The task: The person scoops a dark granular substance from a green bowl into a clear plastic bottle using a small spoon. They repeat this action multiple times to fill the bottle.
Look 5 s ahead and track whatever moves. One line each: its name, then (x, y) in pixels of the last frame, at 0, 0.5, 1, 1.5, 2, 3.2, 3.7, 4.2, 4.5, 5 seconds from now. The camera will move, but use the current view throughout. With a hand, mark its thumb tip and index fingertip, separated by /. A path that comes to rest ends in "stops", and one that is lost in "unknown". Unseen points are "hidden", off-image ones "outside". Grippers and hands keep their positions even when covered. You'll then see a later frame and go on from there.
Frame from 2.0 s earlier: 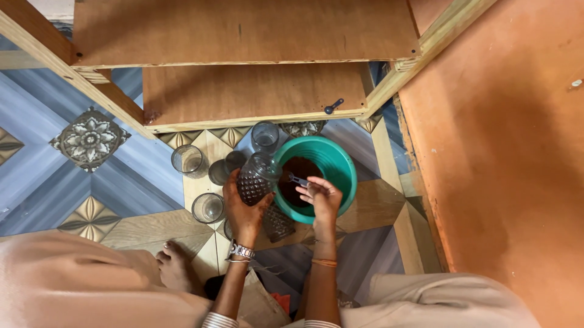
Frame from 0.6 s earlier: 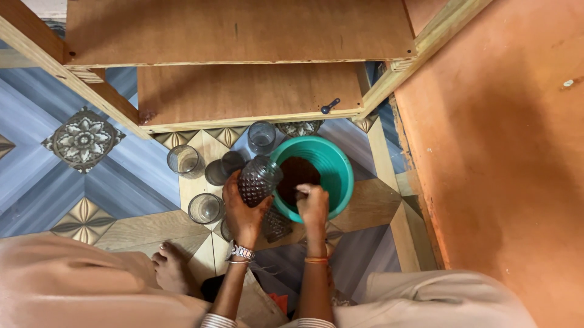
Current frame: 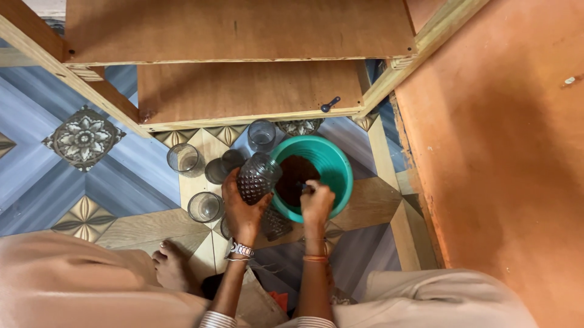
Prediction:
clear textured plastic jar: (257, 179) (254, 178) (252, 176) (253, 176) (258, 177) (259, 177) (238, 169) (254, 175) stops
small dark blue spoon: (306, 188) (306, 178) (300, 184) (297, 176) (304, 175) (298, 166) (311, 183) (308, 182) (304, 178) (303, 193)
left hand: (271, 194)/(237, 170) (268, 192)/(231, 168) (267, 190)/(231, 167) (267, 188)/(231, 167) (271, 190)/(236, 167) (271, 190)/(236, 167) (261, 186)/(221, 165) (262, 195)/(241, 171) (269, 191)/(243, 166) (272, 191)/(242, 166)

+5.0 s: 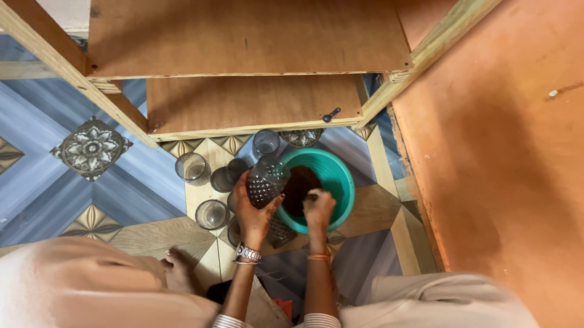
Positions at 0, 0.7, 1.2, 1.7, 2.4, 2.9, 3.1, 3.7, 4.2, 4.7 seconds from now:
small dark blue spoon: (308, 198) (304, 196) (309, 192) (319, 189) (312, 186) (317, 186) (308, 197) (309, 190) (298, 190) (304, 173)
right hand: (310, 198)/(311, 191) (307, 197)/(303, 190) (312, 192)/(309, 185) (319, 190)/(316, 185) (316, 186)/(312, 181) (319, 187)/(314, 183) (312, 196)/(308, 190) (311, 191)/(309, 184) (305, 190)/(302, 186) (315, 184)/(314, 177)

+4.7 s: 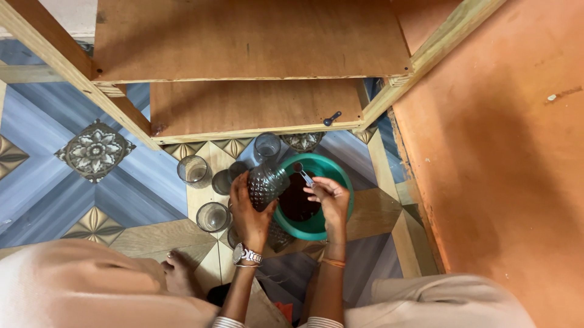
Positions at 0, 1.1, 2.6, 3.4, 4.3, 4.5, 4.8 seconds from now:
clear textured plastic jar: (267, 186) (267, 185) (260, 199) (260, 200) (264, 199) stops
small dark blue spoon: (304, 174) (291, 179) (309, 181) (297, 194) (302, 183) stops
left hand: (275, 201)/(246, 172) (275, 198)/(246, 170) (239, 193)/(252, 185) (240, 192)/(261, 186) (245, 192)/(260, 185) stops
right hand: (315, 185)/(314, 178) (301, 182)/(297, 177) (312, 185)/(311, 181) (295, 192)/(294, 187) (306, 187)/(305, 181) stops

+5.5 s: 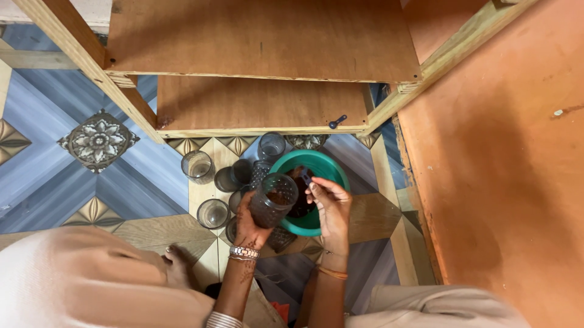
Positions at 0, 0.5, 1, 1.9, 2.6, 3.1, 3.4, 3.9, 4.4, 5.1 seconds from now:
clear textured plastic jar: (273, 200) (273, 200) (271, 200) (264, 202) (250, 195) stops
small dark blue spoon: (306, 178) (288, 190) (306, 182) (289, 191) (297, 176) (283, 180) (294, 193) (289, 197) (286, 192) (294, 197)
left hand: (254, 192)/(263, 188) (255, 191)/(263, 189) (253, 192)/(263, 187) (245, 194)/(263, 189) (221, 202)/(229, 192) (223, 200)/(231, 192) (225, 201)/(233, 193) (224, 206)/(230, 195) (216, 204)/(224, 195) (223, 202)/(231, 196)
right hand: (313, 187)/(314, 179) (300, 195)/(302, 187) (316, 186)/(315, 181) (295, 191)/(293, 185) (307, 184)/(307, 177) (300, 184)/(297, 180) (300, 196)/(297, 187) (289, 196)/(287, 189) (300, 191)/(298, 189) (294, 193)/(295, 187)

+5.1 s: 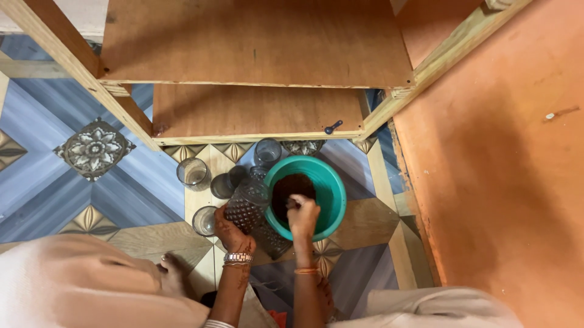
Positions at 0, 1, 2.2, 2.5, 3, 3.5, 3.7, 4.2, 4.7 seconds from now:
small dark blue spoon: (292, 203) (296, 191) (290, 196) (289, 185) (288, 184) (284, 205) (286, 204) (286, 195) (284, 190)
right hand: (292, 199)/(293, 193) (307, 191)/(306, 188) (301, 190)/(301, 189) (306, 186)/(304, 180) (304, 189)/(302, 185) (282, 203)/(282, 197) (280, 201)/(279, 197) (295, 195)/(294, 192) (297, 195)/(295, 189)

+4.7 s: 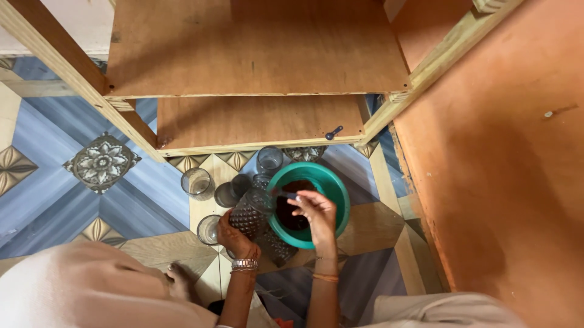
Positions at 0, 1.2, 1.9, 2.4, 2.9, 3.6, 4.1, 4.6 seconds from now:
small dark blue spoon: (287, 195) hidden (291, 201) (295, 189) (299, 190) (300, 206) (290, 187) (298, 204)
left hand: (222, 218)/(230, 209) (227, 202)/(233, 196) (229, 210)/(234, 204) (225, 212)/(233, 204) (230, 213)/(238, 206) (231, 213)/(239, 207) (227, 215)/(234, 207) (226, 214)/(233, 208)
right hand: (299, 199)/(297, 193) (298, 218)/(297, 215) (305, 197)/(304, 197) (308, 194)/(307, 188) (310, 196)/(310, 191) (298, 203)/(296, 199) (303, 193)/(302, 188) (299, 201)/(299, 195)

